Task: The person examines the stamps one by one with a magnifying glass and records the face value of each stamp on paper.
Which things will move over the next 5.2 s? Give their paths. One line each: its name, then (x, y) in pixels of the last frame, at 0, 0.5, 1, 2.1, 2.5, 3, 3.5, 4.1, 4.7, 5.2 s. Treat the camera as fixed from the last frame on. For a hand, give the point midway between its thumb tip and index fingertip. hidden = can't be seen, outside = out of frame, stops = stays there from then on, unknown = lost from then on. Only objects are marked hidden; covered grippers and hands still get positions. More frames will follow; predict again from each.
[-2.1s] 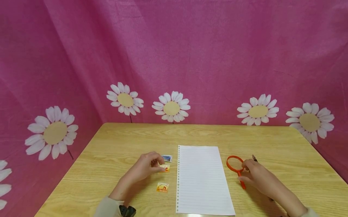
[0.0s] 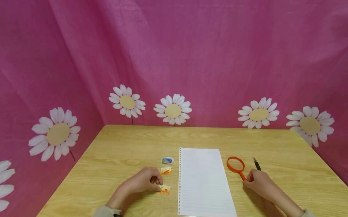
orange magnifying glass: (239, 170) (240, 170) (244, 169) (236, 172) (232, 173) (226, 173) (220, 174) (211, 177) (204, 179) (198, 180)
right hand: (244, 178) (247, 178) (251, 178) (247, 178) (243, 177) (238, 177) (232, 177) (223, 178) (217, 179) (209, 179)

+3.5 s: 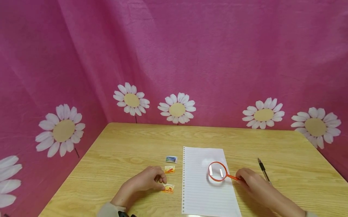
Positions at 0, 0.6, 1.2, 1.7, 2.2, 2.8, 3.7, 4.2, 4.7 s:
orange magnifying glass: (224, 174) (215, 177) (208, 179) (203, 180) (197, 183) (189, 186) (183, 187) stops
right hand: (236, 177) (228, 178) (221, 179) (213, 179) (207, 181) (202, 184) (196, 184) stops

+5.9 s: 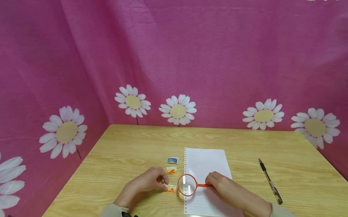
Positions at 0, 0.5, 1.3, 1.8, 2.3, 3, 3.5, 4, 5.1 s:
orange magnifying glass: (195, 185) (201, 184) (214, 182) (220, 182) (226, 181) (237, 180) (246, 179) (249, 167) (248, 169)
right hand: (207, 183) (214, 183) (228, 182) (234, 182) (237, 181) (252, 180) (260, 180) (260, 176) (252, 176)

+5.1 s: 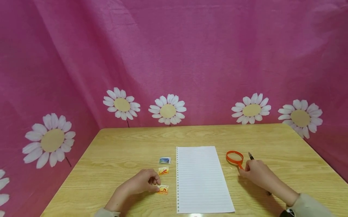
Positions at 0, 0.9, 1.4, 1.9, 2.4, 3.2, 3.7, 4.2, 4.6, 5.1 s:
black and clear pen: (259, 173) (259, 173) (259, 173) (259, 173) (259, 173) (261, 173) (261, 173) (262, 173) (264, 178) (257, 164)
left hand: (163, 184) (163, 181) (168, 175) (174, 183) (178, 190) (182, 201) stops
right hand: (242, 170) (241, 174) (241, 167) (246, 160) (250, 157) (250, 156) (248, 155) (254, 157) (257, 161) (251, 157)

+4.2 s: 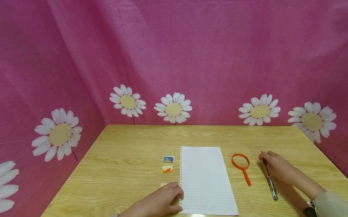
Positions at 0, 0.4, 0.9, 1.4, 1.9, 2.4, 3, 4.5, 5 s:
black and clear pen: (269, 177) (271, 182) (264, 167) (269, 149) (271, 160) (263, 164) (251, 164) (221, 162) (213, 162)
right hand: (260, 159) (264, 164) (258, 160) (250, 156) (248, 160) (240, 167) (231, 167) (206, 166) (201, 168)

